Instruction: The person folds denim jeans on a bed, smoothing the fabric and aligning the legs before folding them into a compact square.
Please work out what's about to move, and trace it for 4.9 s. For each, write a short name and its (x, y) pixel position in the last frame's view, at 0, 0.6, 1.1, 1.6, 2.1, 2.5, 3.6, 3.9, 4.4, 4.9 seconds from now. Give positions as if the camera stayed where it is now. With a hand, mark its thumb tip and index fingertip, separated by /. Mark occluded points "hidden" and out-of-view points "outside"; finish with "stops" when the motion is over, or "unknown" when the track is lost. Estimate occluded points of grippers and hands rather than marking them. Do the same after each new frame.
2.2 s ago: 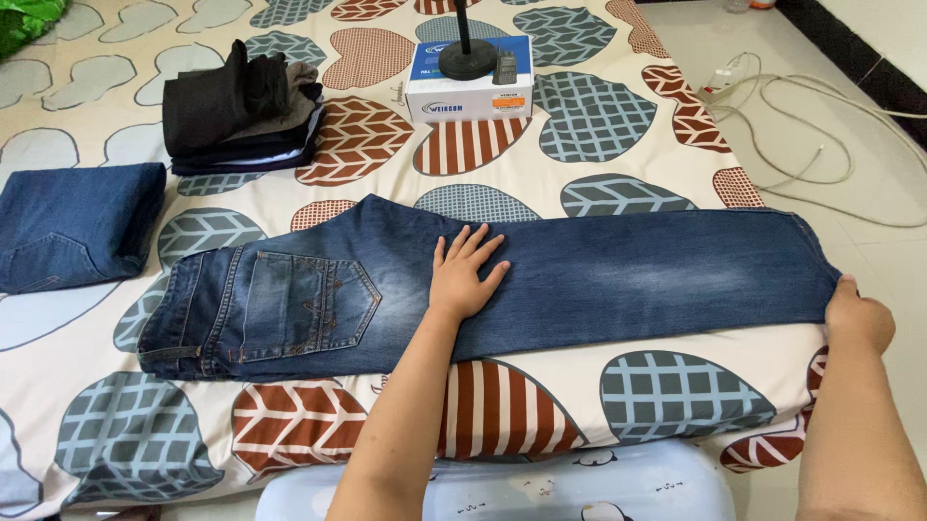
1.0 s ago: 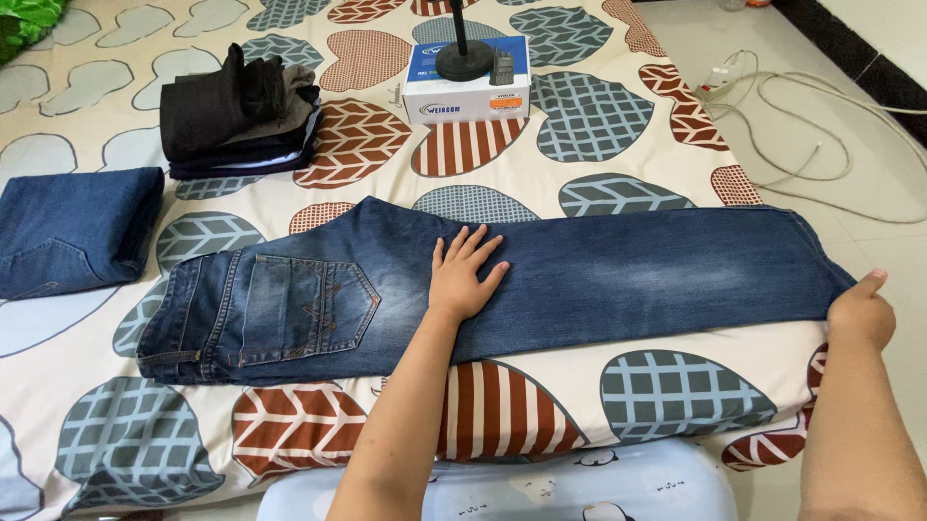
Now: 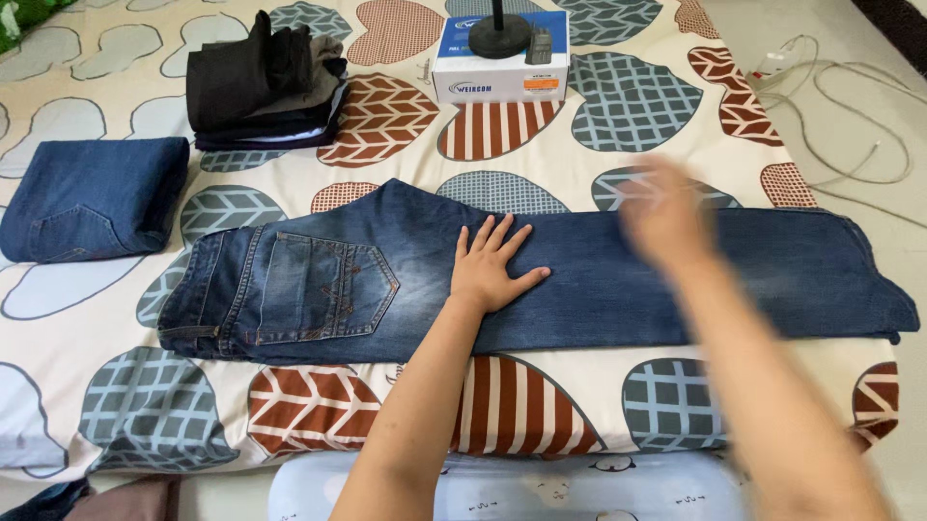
faded blue jeans with leather patch: (521, 278) (528, 286) (525, 295) (507, 298) (519, 305) (519, 306) (509, 284) (516, 272) (516, 274) (529, 295)
left hand: (546, 276)/(526, 229) (537, 269)/(531, 231) (539, 270)/(535, 231) (475, 245)/(475, 214) (368, 214)/(357, 210) (358, 209)/(350, 206) (235, 290)/(205, 312) (205, 361)/(151, 364) (254, 343)/(257, 344) (212, 317)/(154, 332)
right hand: (635, 205)/(642, 176) (615, 269)/(619, 232) (825, 247)/(856, 246) (451, 219)/(448, 183) (418, 205)/(430, 197) (419, 196)/(430, 197) (448, 351)/(433, 308) (752, 343)/(769, 324) (812, 330)/(786, 322) (891, 287)/(904, 279)

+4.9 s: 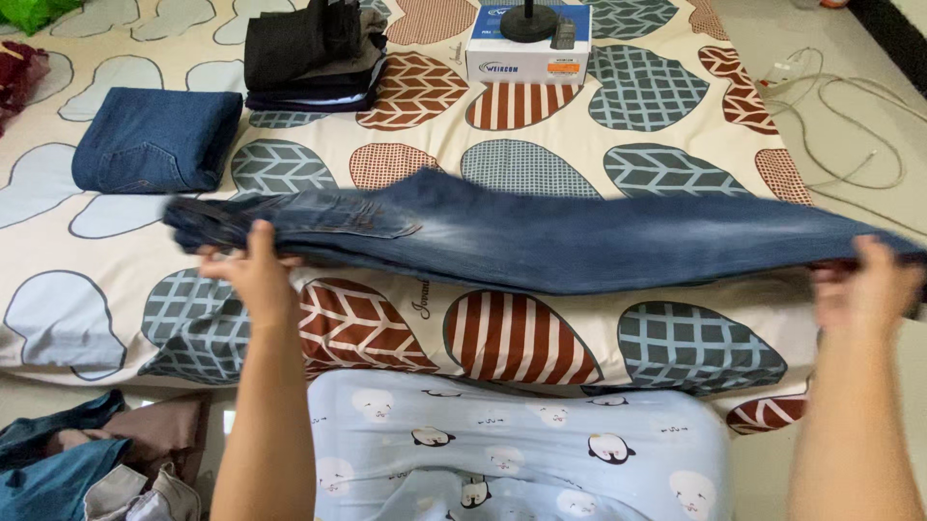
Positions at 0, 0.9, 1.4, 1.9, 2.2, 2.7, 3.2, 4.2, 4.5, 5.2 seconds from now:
faded blue jeans with leather patch: (536, 236) (527, 222) (541, 216) (529, 211) (534, 220) (513, 202) (514, 202) (548, 221) (532, 212) (526, 208)
left hand: (261, 225)/(208, 237) (290, 177)/(279, 171) (282, 177)/(244, 183) (251, 184)/(215, 180) (272, 186)/(238, 173) (433, 273)/(447, 244) (436, 259)/(446, 240) (457, 277)/(464, 235) (435, 280)/(443, 242) (413, 231)/(408, 228)
right hand: (851, 235)/(863, 230) (761, 210)/(785, 206) (831, 218)/(833, 229) (884, 223)/(876, 230) unknown

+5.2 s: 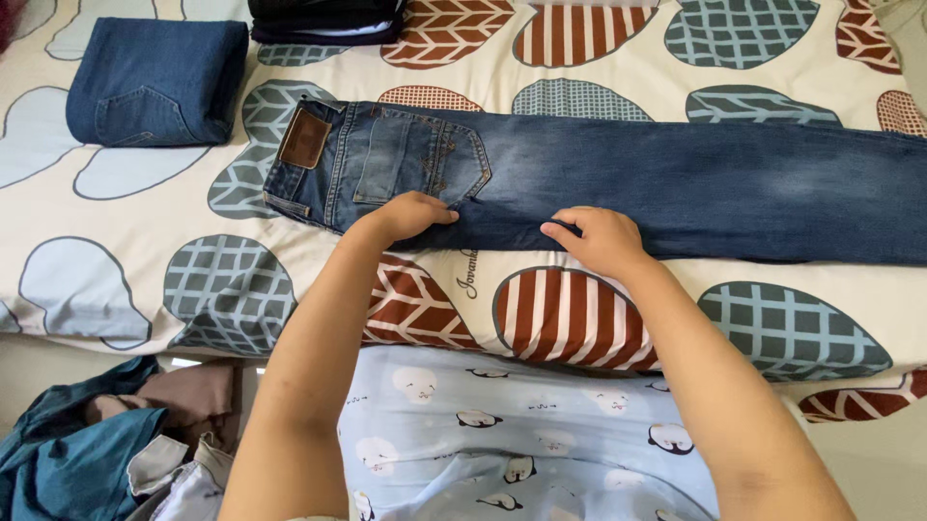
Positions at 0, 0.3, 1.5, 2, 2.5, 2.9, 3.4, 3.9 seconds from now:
faded blue jeans with leather patch: (587, 185) (586, 183) (601, 188) (598, 197) (601, 196) (597, 198) (607, 203) (616, 203)
left hand: (456, 217)/(449, 210) (466, 214)/(467, 203) (488, 215)/(472, 208) (504, 200)/(504, 172) (489, 206)/(498, 172) (498, 209)/(504, 173) (494, 211)/(494, 178) (494, 209)/(492, 182)
right hand: (541, 230)/(551, 225) (546, 232)/(553, 230) (495, 228)/(513, 221) (515, 219)/(511, 203) (526, 224)/(518, 191) (512, 232)/(523, 182) (511, 252)/(523, 195) (512, 253)/(522, 199)

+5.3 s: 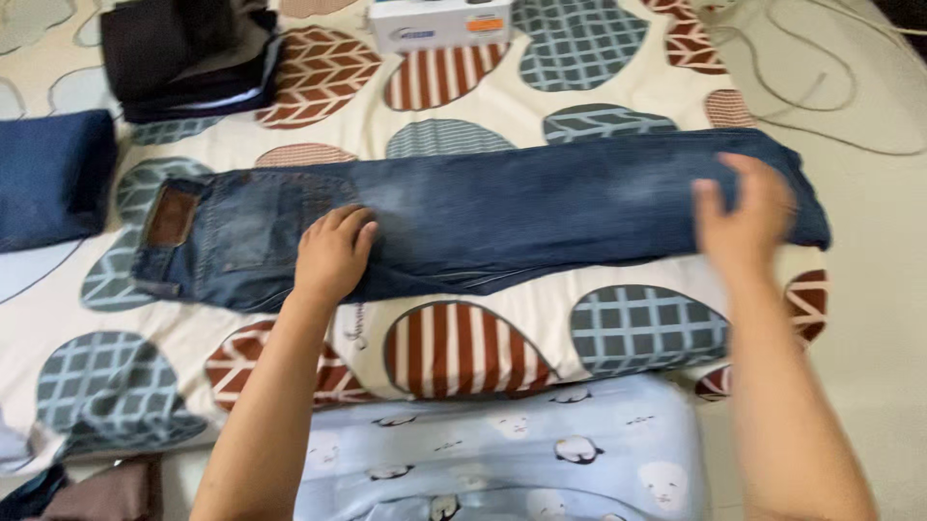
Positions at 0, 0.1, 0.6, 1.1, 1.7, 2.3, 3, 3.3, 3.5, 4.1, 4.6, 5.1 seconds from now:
faded blue jeans with leather patch: (478, 217) (476, 218) (486, 227) (493, 228) (506, 212) (462, 232) (467, 231) (457, 225) (458, 228) (438, 232) (450, 243) (388, 234)
left hand: (380, 230)/(376, 213) (401, 220)/(392, 198) (742, 255)/(744, 210) (763, 247)/(757, 203) (675, 118)/(713, 125) (656, 136)/(670, 152) (645, 178)/(648, 177) (632, 195)/(592, 148) (624, 192)/(613, 121) (665, 219)/(654, 174) (659, 267)/(635, 186) (481, 152)/(520, 168)
right hand: (699, 190)/(723, 172) (785, 201)/(815, 187) (831, 212)/(791, 222) (849, 196)/(812, 200) (769, 146)/(782, 67) (754, 251)/(724, 234) (657, 221)/(660, 203) (747, 175)/(751, 133) (655, 210)/(683, 142) (694, 184)/(704, 151) (723, 185)/(702, 169) (540, 198)/(538, 157)

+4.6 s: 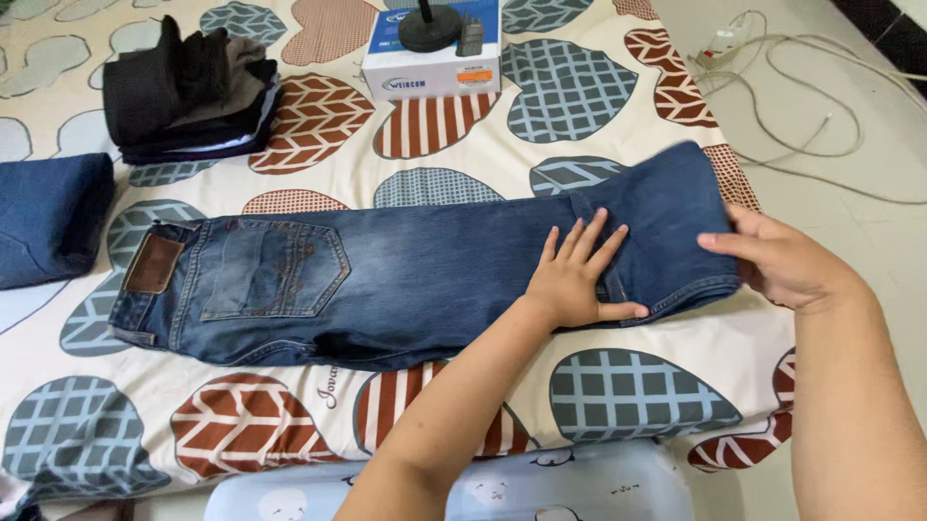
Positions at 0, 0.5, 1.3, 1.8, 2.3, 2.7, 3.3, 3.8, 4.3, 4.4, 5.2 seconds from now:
faded blue jeans with leather patch: (427, 282) (361, 273) (363, 267) (358, 275) (361, 268) (384, 293) (440, 289) (444, 281) (448, 284) (448, 286) (457, 302)
left hand: (641, 316)/(619, 228) (457, 192)/(500, 207) (455, 191)/(492, 205) (490, 236)/(470, 193) (534, 271)/(498, 206) (556, 302)/(523, 233) (425, 427)/(435, 360) (438, 310)/(433, 305) (441, 310)/(433, 311) (440, 312)/(434, 312) (571, 351)/(572, 302)
right hand: (706, 234)/(687, 214) (516, 242)/(516, 199) (605, 192)/(603, 168) (504, 221)/(516, 177) (566, 211)/(565, 192) (564, 294)/(576, 253) (548, 354)/(546, 310) (562, 327)/(570, 295) (542, 353)/(549, 323) (559, 346)/(567, 320) (712, 338)/(722, 317)

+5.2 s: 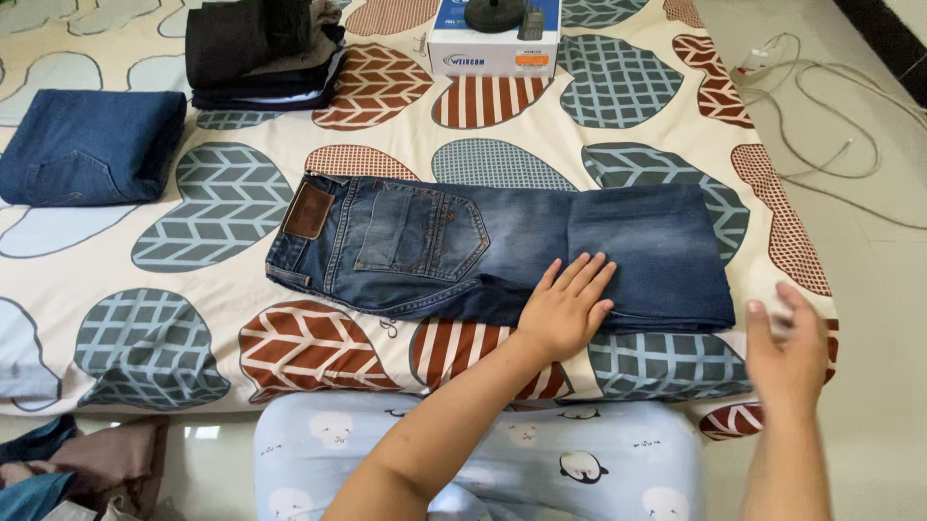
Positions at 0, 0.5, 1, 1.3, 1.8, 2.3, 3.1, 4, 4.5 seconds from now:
faded blue jeans with leather patch: (507, 253) (506, 238) (425, 232) (433, 234) (429, 236) (434, 236) (441, 313) (403, 262) (410, 270)
left hand: (610, 302)/(614, 260) (571, 308)/(580, 279) (411, 228)/(453, 245) (441, 256)/(452, 250) (515, 286)/(504, 239) (520, 326)/(516, 260) (402, 393)/(405, 354) (334, 270)/(335, 301) (330, 289)/(317, 291)
right hand: (738, 298)/(747, 283) (648, 275)/(698, 243) (430, 299)/(417, 255) (483, 235)/(494, 195) (506, 208)/(506, 177) (546, 195)/(564, 173) (572, 339)/(593, 283) (461, 237)/(475, 256) (481, 259)/(494, 268)

